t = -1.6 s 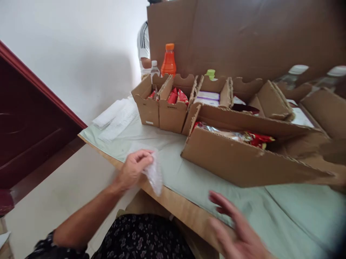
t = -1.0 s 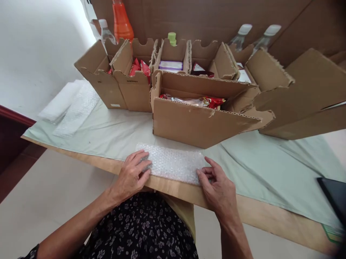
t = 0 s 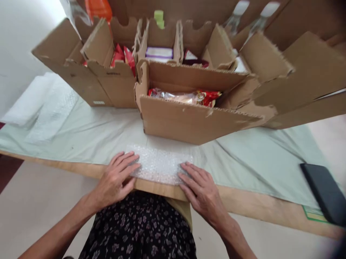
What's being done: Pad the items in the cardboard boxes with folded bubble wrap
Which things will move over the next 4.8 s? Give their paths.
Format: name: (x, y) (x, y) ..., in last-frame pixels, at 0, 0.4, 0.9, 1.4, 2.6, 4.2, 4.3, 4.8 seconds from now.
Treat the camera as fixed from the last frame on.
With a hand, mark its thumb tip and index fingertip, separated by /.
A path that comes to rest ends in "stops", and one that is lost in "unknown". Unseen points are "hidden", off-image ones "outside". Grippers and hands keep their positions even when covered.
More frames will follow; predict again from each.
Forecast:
short bubble wrap sheet: (161, 165) (158, 172) (163, 180) (163, 171) (164, 166) (205, 128) (204, 127) (213, 118)
cardboard box with rice cracker bag: (195, 106) (195, 106) (195, 106) (195, 106) (195, 106) (193, 120) (193, 120) (184, 113)
left hand: (131, 176)/(142, 168) (127, 164)/(137, 165) (149, 153)/(156, 156) (144, 209)/(158, 190) (149, 176)/(152, 168) (156, 125)/(169, 126) (157, 124)/(169, 125) (147, 134)/(136, 111)
right hand: (183, 184)/(177, 177) (173, 201)/(170, 202) (166, 214)/(154, 199) (161, 197)/(154, 191) (170, 184)/(165, 180) (214, 119)/(218, 125) (214, 119)/(217, 125) (242, 141)/(247, 128)

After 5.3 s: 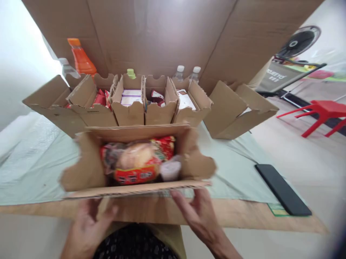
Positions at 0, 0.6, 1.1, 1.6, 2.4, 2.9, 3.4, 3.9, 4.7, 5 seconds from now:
cardboard box with rice cracker bag: (139, 164) (244, 184) (245, 197) (253, 156) (238, 137) (228, 137) (211, 119) (209, 109) stops
cardboard box with white carton: (189, 104) (189, 104) (189, 104) (189, 104) (189, 104) (189, 104) (189, 109) (189, 109) (194, 147) (196, 167)
left hand: (114, 193)/(106, 177) (188, 173)/(186, 145) (190, 176)/(185, 149) (183, 173)/(184, 149) (181, 163)/(186, 145) (183, 109)/(185, 109) (187, 116)/(187, 115) (150, 171)/(155, 161) (178, 170)/(171, 140) (148, 177)/(141, 154)
right hand: (171, 182)/(173, 169) (256, 222)/(279, 204) unknown

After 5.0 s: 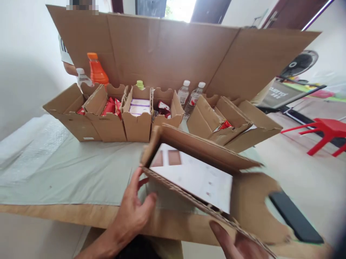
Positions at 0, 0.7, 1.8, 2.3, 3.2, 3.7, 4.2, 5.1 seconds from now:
cardboard box with white carton: (203, 183) (153, 140) (144, 142) stops
long bubble wrap sheet: (37, 150) (37, 150) (57, 176) (128, 211) (143, 222) (139, 203) (143, 219) (203, 215)
left hand: (153, 188)/(147, 164) (124, 169)/(112, 147) (87, 176)/(91, 169) (90, 202)/(102, 169) (80, 216)/(88, 215) (90, 194)/(84, 184) (91, 194)/(95, 193) outside

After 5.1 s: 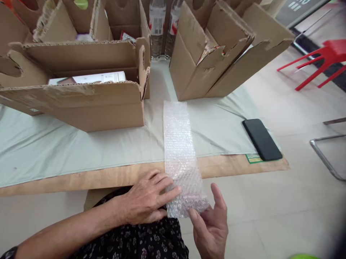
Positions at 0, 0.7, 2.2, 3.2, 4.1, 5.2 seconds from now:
long bubble wrap sheet: (181, 158) (179, 141) (179, 140) (173, 165) (138, 48) (130, 83)
left hand: (167, 209)/(180, 192) (168, 165)/(171, 151) (165, 150)/(168, 144) (170, 166)/(166, 146) (63, 103)/(44, 72) (57, 108)/outside
right hand: (192, 207)/(209, 185) (188, 162)/(197, 147) (187, 166)/(186, 158) (189, 173)/(187, 159) (120, 41)/(140, 51) (125, 55)/(135, 67)

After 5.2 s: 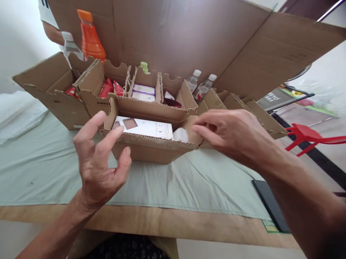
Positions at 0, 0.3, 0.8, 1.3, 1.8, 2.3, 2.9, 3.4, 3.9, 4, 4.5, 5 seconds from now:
cardboard box with white carton: (149, 135) (149, 135) (149, 140) (123, 163) (221, 186) (214, 177) (229, 166) (222, 155) (211, 139) (214, 138) (204, 119) (204, 119)
left hand: (125, 147)/(126, 124) (122, 155)/(93, 127) (132, 159)/(119, 135) (108, 197)/(91, 164) (177, 170)/(179, 144) (180, 173)/(168, 145) (196, 159)/(185, 136) (199, 168)/(193, 142) (186, 155)/(183, 142) (182, 156)/(182, 143) (182, 161)/(180, 143) (183, 164)/(188, 155)
right hand: (192, 126)/(192, 132) (198, 142)/(186, 146) (174, 159)/(174, 149) (176, 191)/(182, 162) (216, 225)/(228, 213) (212, 207)/(220, 192) (214, 200)/(224, 194) (212, 195)/(227, 188) (206, 180)/(223, 166) (199, 182)/(203, 168) (187, 159)/(189, 145) (189, 158)/(185, 154)

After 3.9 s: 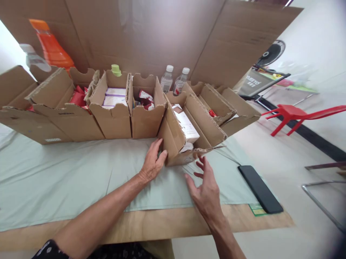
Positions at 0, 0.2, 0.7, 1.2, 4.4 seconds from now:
cardboard box with white carton: (187, 131) (189, 130) (180, 113) stops
left hand: (166, 150)/(163, 138) (163, 152)/(162, 140) (164, 157)/(162, 140) (166, 160)/(171, 151) outside
right hand: (186, 173)/(200, 156) (178, 176)/(181, 161) (170, 154)/(171, 140) (171, 153)/(169, 149) unknown

